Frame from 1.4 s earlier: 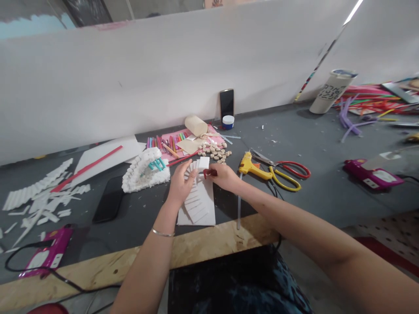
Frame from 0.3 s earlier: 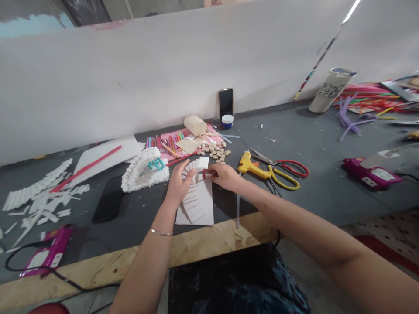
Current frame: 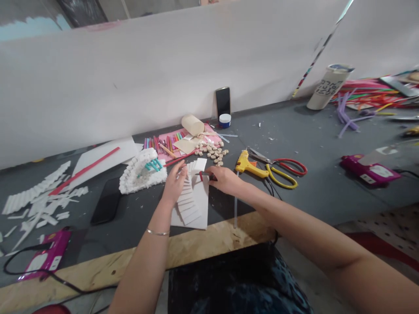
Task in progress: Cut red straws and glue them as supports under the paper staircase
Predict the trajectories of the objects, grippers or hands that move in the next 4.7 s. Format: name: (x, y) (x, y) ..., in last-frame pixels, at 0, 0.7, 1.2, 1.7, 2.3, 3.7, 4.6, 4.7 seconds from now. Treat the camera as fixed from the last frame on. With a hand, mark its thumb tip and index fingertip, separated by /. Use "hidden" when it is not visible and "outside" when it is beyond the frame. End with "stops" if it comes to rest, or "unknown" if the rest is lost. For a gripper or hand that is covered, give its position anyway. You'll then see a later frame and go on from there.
left hand: (187, 166)/(185, 161) (185, 169)/(187, 162) (185, 169)/(187, 163) (184, 169)/(185, 162) (175, 196)/(166, 183) (191, 212)/(172, 192) stops
right hand: (212, 181)/(207, 173) (212, 186)/(207, 177) (211, 187)/(207, 178) (211, 185)/(207, 180) (211, 186)/(207, 181) (210, 186)/(206, 181) (206, 183)/(205, 184) (206, 185)/(206, 186)

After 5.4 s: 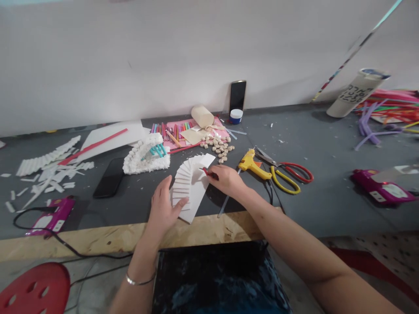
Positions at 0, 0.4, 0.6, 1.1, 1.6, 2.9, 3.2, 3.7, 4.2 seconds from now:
left hand: (185, 196)/(172, 175) (198, 162)/(197, 149) (197, 162)/(199, 154) (200, 161)/(200, 154) (198, 161)/(198, 151) (193, 169)/(191, 156) stops

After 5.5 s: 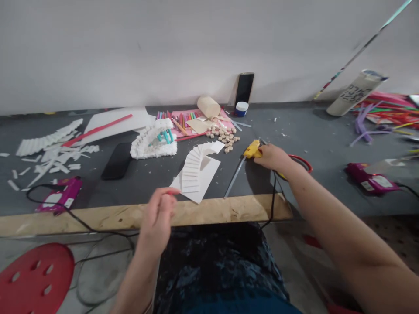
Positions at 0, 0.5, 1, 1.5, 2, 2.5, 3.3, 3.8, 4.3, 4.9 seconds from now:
short red straw piece: (173, 192) (199, 188) (206, 187) (207, 187) (208, 187) (208, 186) (210, 186) (210, 187) (208, 187) (203, 174)
yellow hot glue gun: (254, 151) (276, 165) (254, 207) (255, 207) (257, 208) (259, 206) (258, 208) (258, 210) (272, 204) (260, 217)
left hand: (165, 207)/(173, 202) (200, 191)/(204, 187) (205, 188)/(208, 186) (207, 188)/(210, 185) (208, 188)/(211, 185) (208, 188)/(212, 186) (209, 187)/(214, 183) (210, 188)/(215, 183) (209, 185)/(208, 183) (199, 166)/(201, 172)
right hand: (255, 159)/(258, 157) (272, 175)/(258, 172) (239, 219)/(243, 219) (237, 220)/(242, 218) (237, 221)/(242, 218) (241, 219)/(248, 220) (242, 220)/(248, 220) (241, 220)/(247, 220) (248, 215)/(247, 209) (239, 223)/(247, 223)

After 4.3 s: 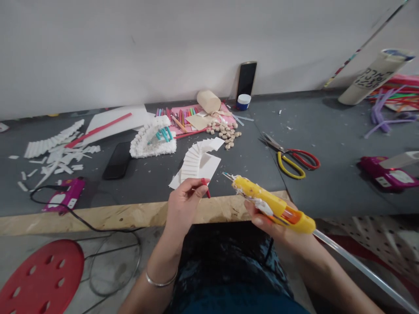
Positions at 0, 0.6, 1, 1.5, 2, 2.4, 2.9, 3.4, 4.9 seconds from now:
short red straw piece: (206, 187) (201, 174) (204, 175) (203, 176) (203, 176) (203, 176) (201, 175) (167, 158) (210, 160)
yellow hot glue gun: (274, 205) (261, 218) (259, 218) (258, 219) (257, 220) (257, 220) (254, 221) hidden (265, 140)
left hand: (207, 185)/(207, 182) (196, 165)/(199, 172) (201, 165)/(204, 173) (199, 168)/(202, 174) (199, 169)/(202, 175) (199, 167)/(202, 175) (198, 166)/(200, 174) (165, 154)/(162, 160) (208, 164)/(203, 159)
right hand: (248, 217)/(247, 210) (238, 225)/(247, 224) (235, 221)/(247, 224) (233, 222)/(245, 224) (231, 224)/(242, 224) (231, 222)/(245, 224) (232, 226)/(242, 227) unknown

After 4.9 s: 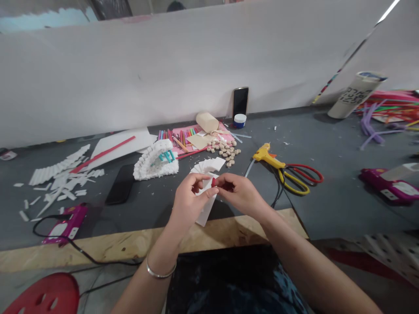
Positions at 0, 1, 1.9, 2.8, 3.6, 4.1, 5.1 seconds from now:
white paper staircase on card base: (204, 174) (199, 191) stops
left hand: (213, 187)/(207, 181) (202, 175)/(195, 163) (202, 175)/(196, 163) (203, 175)/(200, 163) (203, 175)/(203, 164) stops
right hand: (215, 189)/(215, 189) (216, 180)/(214, 179) (215, 179)/(213, 179) (215, 178)/(214, 178) (214, 178)/(212, 179) (213, 179)/(213, 178) (213, 175)/(213, 179)

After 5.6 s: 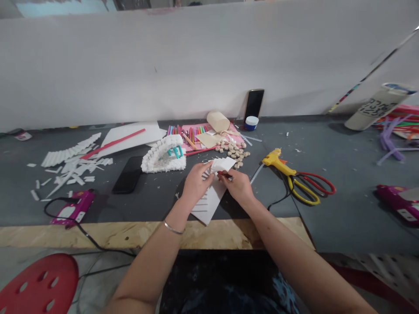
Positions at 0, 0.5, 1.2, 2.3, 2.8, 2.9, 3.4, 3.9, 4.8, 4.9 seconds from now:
left hand: (212, 174)/(213, 162) (212, 174)/(213, 162) (211, 174)/(213, 161) (213, 171)/(214, 156) (220, 166)/(228, 159) (220, 166)/(229, 160) (220, 166)/(229, 161) (221, 166)/(229, 159) (187, 164)/(183, 174) (188, 163)/(187, 167)
right hand: (221, 175)/(219, 177) (221, 176)/(220, 178) (220, 176)/(220, 174) (221, 174)/(220, 174) (222, 173)/(221, 175) (222, 173)/(221, 175) (222, 173)/(220, 175) (222, 177)/(220, 176) (238, 185)/(238, 189) (243, 178)/(250, 184)

